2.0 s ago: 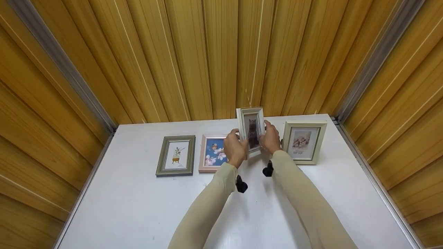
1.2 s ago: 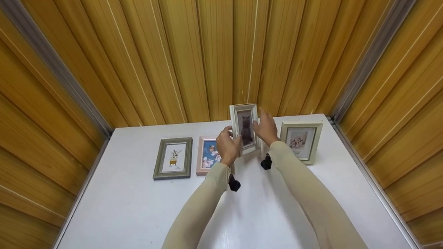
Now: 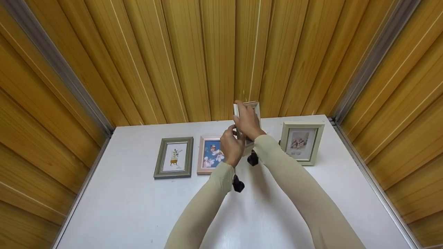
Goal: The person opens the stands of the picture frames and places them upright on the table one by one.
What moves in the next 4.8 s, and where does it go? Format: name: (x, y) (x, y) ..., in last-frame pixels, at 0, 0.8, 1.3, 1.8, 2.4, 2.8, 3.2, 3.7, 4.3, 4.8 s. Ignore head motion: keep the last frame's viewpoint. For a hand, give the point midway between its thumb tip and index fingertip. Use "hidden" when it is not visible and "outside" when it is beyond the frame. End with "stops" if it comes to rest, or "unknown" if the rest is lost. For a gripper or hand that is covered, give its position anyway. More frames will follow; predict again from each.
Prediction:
left hand: (244, 132) (248, 132) (247, 133) (251, 140) (253, 143) (253, 145) (253, 145) (243, 141) (240, 142) (243, 133)
right hand: (238, 111) (239, 111) (247, 109) (250, 113) (250, 115) (250, 116) (251, 116) (254, 113) (252, 115) (251, 110)

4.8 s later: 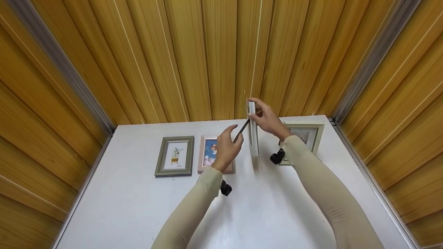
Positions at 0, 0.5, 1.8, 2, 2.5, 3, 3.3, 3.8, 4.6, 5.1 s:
silver-white picture frame with gray cat photo: (253, 129) (252, 127) (249, 128) (249, 128) (249, 131) (250, 136) (251, 137) (253, 135) (253, 137) (254, 140)
left hand: (244, 132) (256, 132) (251, 138) (250, 137) (242, 141) (239, 146) (241, 146) (241, 143) stops
right hand: (251, 109) (251, 108) (247, 113) (254, 113) (271, 124) (271, 132) (272, 133) (275, 134) (275, 136) (275, 139)

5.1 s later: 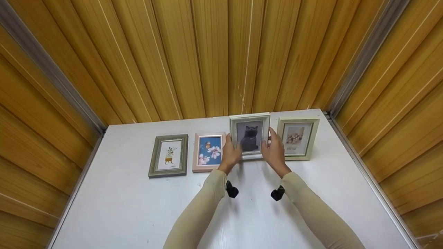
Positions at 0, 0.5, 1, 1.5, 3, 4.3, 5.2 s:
left hand: (238, 140) (240, 141) (240, 141) (240, 141) (217, 141) (197, 143) (201, 146)
right hand: (270, 136) (270, 138) (271, 139) (271, 139) (239, 143) (218, 142) (220, 149)

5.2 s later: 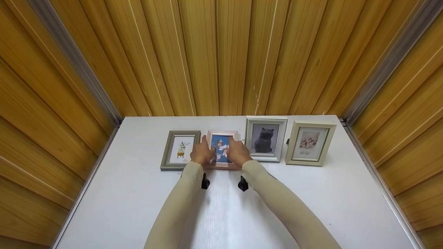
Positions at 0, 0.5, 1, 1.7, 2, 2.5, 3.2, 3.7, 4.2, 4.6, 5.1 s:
pink picture frame with blue flower picture: (222, 149) (222, 150) (222, 150) (222, 149) (222, 150) (222, 149) (222, 149) (222, 149) (221, 145) (217, 134) (214, 130)
left hand: (213, 144) (214, 151) (212, 154) (212, 154) (212, 154) (212, 153) (212, 154) (212, 154) (211, 150) (207, 141) (204, 138)
right hand: (232, 148) (233, 150) (232, 154) (233, 155) (232, 155) (233, 155) (232, 156) (233, 156) (233, 148) (234, 134) (233, 131)

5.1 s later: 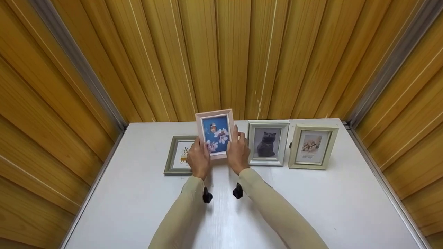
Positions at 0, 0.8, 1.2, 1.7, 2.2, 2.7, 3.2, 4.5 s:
left hand: (206, 142) (208, 143) (211, 146) (215, 148) (216, 148) (214, 147) (214, 144) (221, 141)
right hand: (236, 135) (234, 135) (234, 135) (232, 137) (233, 136) (232, 134) (227, 123) (215, 119)

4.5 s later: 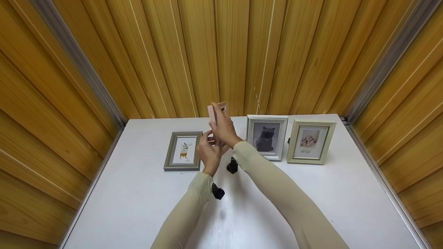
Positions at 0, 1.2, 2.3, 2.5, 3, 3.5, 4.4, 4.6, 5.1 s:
left hand: (220, 136) (225, 138) (227, 144) (224, 143) (213, 140) (213, 140) (226, 134) (227, 135) (227, 138)
right hand: (214, 114) (225, 111) (227, 115) (228, 115) (229, 114) (228, 114) (223, 110) (221, 112) (220, 114)

